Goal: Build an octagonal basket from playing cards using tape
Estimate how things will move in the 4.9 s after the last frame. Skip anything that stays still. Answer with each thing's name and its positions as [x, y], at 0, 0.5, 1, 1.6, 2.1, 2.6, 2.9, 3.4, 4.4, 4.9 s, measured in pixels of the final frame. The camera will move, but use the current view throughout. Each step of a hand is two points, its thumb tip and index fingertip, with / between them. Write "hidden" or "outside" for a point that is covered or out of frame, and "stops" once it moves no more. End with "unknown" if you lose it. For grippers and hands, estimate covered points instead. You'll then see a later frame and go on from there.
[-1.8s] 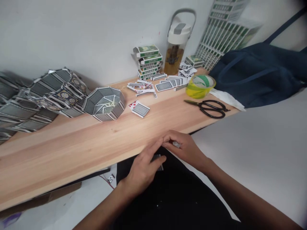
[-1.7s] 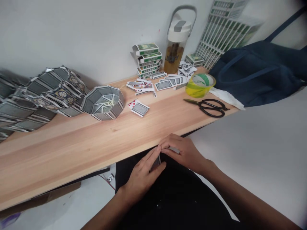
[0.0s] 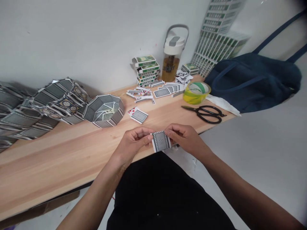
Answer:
red hearts number playing card: [161, 141] [155, 134] [156, 137] stops
left hand: [156, 136]/[155, 134] [151, 143]/[156, 140] [151, 145]/[154, 148] [154, 148]/[157, 149] [154, 146]/[155, 151] [153, 144]/[154, 148] [153, 144]/[153, 148] [151, 145]/[155, 147] [152, 145]/[153, 148] [154, 145]/[155, 147]
right hand: [166, 131]/[166, 139] [164, 139]/[159, 137] [161, 145]/[160, 147] [162, 147]/[161, 151] [164, 145]/[164, 150] [159, 146]/[158, 147] [158, 146]/[159, 147] [159, 145]/[158, 147] stops

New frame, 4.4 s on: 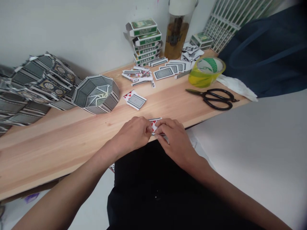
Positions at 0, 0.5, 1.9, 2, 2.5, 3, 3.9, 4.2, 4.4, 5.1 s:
left hand: [149, 133]/[150, 137] [151, 133]/[152, 136] [150, 130]/[151, 131] [150, 131]/[151, 131] [149, 131]/[150, 130] [150, 132]/[150, 131] [146, 133]/[149, 134] [147, 156]/[158, 141] [146, 155]/[157, 140] [150, 155]/[158, 140]
right hand: [159, 133]/[157, 137] [157, 132]/[156, 134] [159, 132]/[157, 133] [158, 132]/[157, 132] [161, 135]/[156, 132] [158, 154]/[150, 138] [163, 154]/[156, 139] [163, 155]/[156, 140] [163, 155]/[156, 141] [166, 159]/[157, 147]

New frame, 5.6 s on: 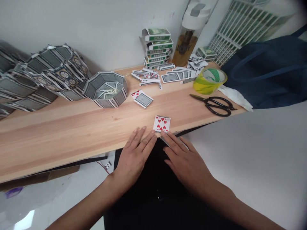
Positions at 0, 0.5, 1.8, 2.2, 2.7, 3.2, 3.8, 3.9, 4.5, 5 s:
red hearts number playing card: [162, 125] [158, 126] [153, 132] [139, 107] [146, 104] [154, 97] [150, 101] stops
left hand: [142, 149]/[157, 137] [145, 149]/[156, 135] [148, 146]/[153, 140] [131, 119]/[135, 117] [147, 117]/[152, 113] [154, 110]/[158, 107] [159, 117]/[166, 114] [161, 119]/[166, 115] [153, 112]/[160, 112] [149, 109]/[158, 109]
right hand: [168, 156]/[165, 153] [172, 158]/[165, 150] [168, 160]/[160, 153] [171, 157]/[163, 151] [172, 154]/[163, 149] [174, 145]/[164, 141] [166, 120]/[160, 119] [165, 120]/[160, 120] [163, 119]/[157, 116] [164, 119]/[157, 116]

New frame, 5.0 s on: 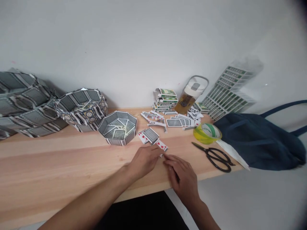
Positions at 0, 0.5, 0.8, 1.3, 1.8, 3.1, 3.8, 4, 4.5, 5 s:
face playing card with patterned back: [174, 122] [174, 122] [174, 122] [175, 132] [172, 133] [170, 152] [170, 156] stops
left hand: [158, 155]/[166, 156] [158, 156]/[166, 158] [158, 159]/[166, 159] [159, 158]/[167, 162] [160, 158]/[166, 161] [159, 156]/[170, 155] [165, 165]/[169, 167] [166, 164]/[167, 167] [169, 164]/[170, 168] [167, 167]/[168, 170]
right hand: [171, 168]/[165, 164] [175, 164]/[170, 159] [177, 134]/[176, 125] [176, 138]/[174, 133] [175, 138]/[172, 132] [176, 162]/[173, 153] [174, 168]/[171, 168] [173, 168]/[170, 168] [176, 168]/[172, 167] [175, 169]/[171, 170]

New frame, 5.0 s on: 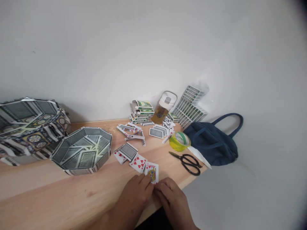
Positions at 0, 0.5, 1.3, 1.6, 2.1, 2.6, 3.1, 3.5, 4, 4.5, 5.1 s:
right hand: [157, 188]/[154, 190] [157, 190]/[154, 194] [156, 186]/[156, 193] [157, 184]/[153, 187] [158, 186]/[153, 186] [156, 183]/[153, 188] stops

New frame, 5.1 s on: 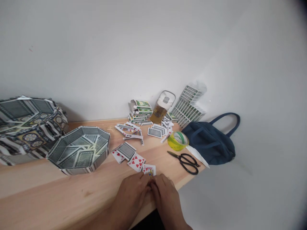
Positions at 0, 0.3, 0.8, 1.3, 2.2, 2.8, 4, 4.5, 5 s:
right hand: [153, 181]/[151, 186] [153, 180]/[150, 186] [153, 181]/[150, 186] [153, 183]/[150, 187] [153, 183]/[150, 187] [153, 183]/[150, 187] [154, 184]/[150, 186] [156, 189]/[153, 190] [156, 189]/[155, 193]

